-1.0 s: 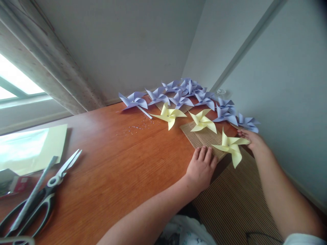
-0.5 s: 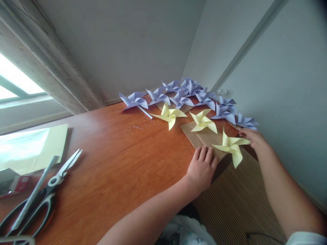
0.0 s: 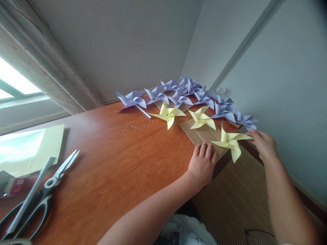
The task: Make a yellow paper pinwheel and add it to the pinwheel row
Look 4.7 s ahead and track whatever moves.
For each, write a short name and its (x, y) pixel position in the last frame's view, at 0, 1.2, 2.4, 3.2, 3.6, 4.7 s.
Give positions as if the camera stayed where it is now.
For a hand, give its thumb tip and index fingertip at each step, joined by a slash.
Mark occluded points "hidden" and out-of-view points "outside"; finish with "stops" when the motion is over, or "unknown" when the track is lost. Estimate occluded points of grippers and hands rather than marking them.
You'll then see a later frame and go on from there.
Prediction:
rolled paper stick: (32, 195) (32, 195) (32, 195) (32, 195) (32, 195) (69, 179)
left hand: (216, 168)/(217, 152) (210, 167)/(210, 151) (117, 167)/(118, 173) (114, 170)/(119, 167) (112, 169)/(118, 168) (64, 180)/(67, 173)
right hand: (249, 131)/(247, 132) (217, 145)/(213, 144) (114, 160)/(107, 166) (117, 159)/(111, 165) (117, 161)/(110, 165) (117, 163)/(110, 166)

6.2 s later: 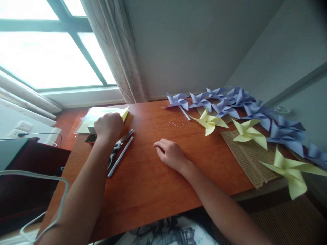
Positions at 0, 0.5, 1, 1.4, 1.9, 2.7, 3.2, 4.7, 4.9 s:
yellow square paper sheet: (122, 114) (163, 141) (157, 157) (155, 155) (159, 162) stops
left hand: (120, 117)/(116, 122) (152, 160)/(156, 158) (150, 177)/(154, 176) (145, 174)/(149, 173) (147, 179)/(151, 181) (150, 179)/(155, 165) (166, 193)/(174, 175) (178, 192)/(175, 171) (178, 192)/(176, 169)
right hand: (157, 148)/(153, 149) (177, 128)/(175, 125) (178, 129)/(177, 125) (184, 156)/(172, 149) (179, 173)/(169, 170) (175, 167)/(170, 162) (174, 163)/(169, 157) (166, 151)/(160, 143) (169, 148)/(167, 141)

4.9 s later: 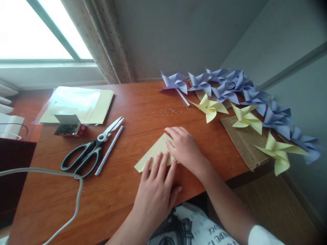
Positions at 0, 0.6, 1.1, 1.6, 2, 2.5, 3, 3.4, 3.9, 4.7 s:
yellow square paper sheet: (157, 152) (158, 152) (167, 157) (163, 162) (164, 162) (164, 161) (164, 161) (164, 162) (164, 162) (168, 157)
left hand: (180, 184)/(176, 160) (182, 185)/(177, 160) (157, 152)/(156, 139) (159, 153)/(157, 157) (159, 155)/(157, 158) (160, 154)/(157, 158) (160, 154)/(157, 158) (159, 157)/(157, 158) (159, 154)/(157, 158) (165, 161)/(164, 151)
right hand: (167, 138)/(164, 130) (166, 145)/(164, 128) (164, 146)/(160, 147) (161, 147)/(162, 148) (161, 148)/(162, 149) (161, 147)/(162, 149) (162, 147)/(162, 150) (162, 148)/(162, 149) (162, 147)/(162, 150) (163, 142)/(161, 144)

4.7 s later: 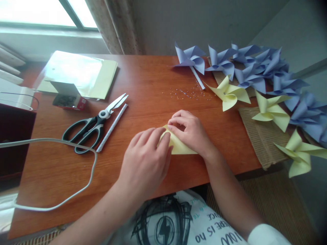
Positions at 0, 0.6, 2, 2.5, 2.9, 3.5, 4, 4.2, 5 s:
yellow square paper sheet: (174, 143) (164, 140) (162, 141) (163, 140) (164, 139) (164, 140) (162, 141) stops
left hand: (170, 147)/(170, 136) (183, 172)/(176, 147) (190, 188)/(177, 148) (191, 190)/(177, 149) (191, 189)/(177, 148) (191, 187)/(177, 148) (188, 188)/(177, 148) (174, 188)/(163, 148) (188, 186)/(179, 154)
right hand: (170, 126)/(168, 128) (169, 124)/(168, 127) (167, 125)/(164, 129) (180, 150)/(175, 137) (184, 151)/(179, 137) (188, 153)/(184, 140) (177, 143)/(174, 131) (175, 144)/(173, 132) (186, 140)/(180, 126)

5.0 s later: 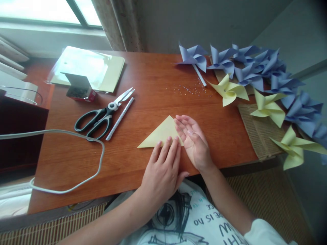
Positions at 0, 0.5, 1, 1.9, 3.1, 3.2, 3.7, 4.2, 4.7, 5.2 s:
yellow square paper sheet: (166, 133) (168, 134) (168, 136) (173, 139) (170, 134) (169, 139) (165, 140) (167, 136) (167, 132) (175, 134)
left hand: (189, 172)/(181, 145) (153, 173)/(150, 147) (160, 172)/(158, 147) (168, 165)/(169, 142) (160, 162)/(165, 162) (154, 158)/(161, 157) (154, 154)/(160, 150) (152, 150)/(154, 148) (177, 167)/(182, 145) (184, 171)/(185, 146)
right hand: (188, 129)/(183, 118) (190, 129)/(184, 118) (191, 129)/(187, 119) (184, 137)/(182, 126) (167, 151)/(157, 144) (166, 158)/(161, 143) (176, 188)/(166, 147) (184, 145)/(179, 138) (183, 141)/(178, 132) (190, 122)/(189, 120)

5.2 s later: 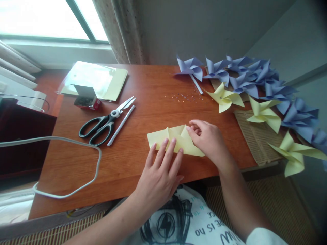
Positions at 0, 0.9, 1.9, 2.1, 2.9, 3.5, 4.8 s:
yellow square paper sheet: (174, 140) (180, 150) (171, 158) (171, 158) (171, 156) (172, 157) (168, 140)
left hand: (183, 176)/(183, 152) (173, 156)/(176, 142) (172, 145)/(170, 148) (174, 147)/(170, 148) (174, 145)/(170, 148) (171, 144)/(169, 150) (181, 170)/(176, 147)
right hand: (188, 128)/(187, 126) (173, 138)/(174, 136) (172, 140)/(172, 143) (172, 140)/(172, 143) (172, 140)/(173, 143) (173, 142)/(173, 145) (171, 124)/(169, 127)

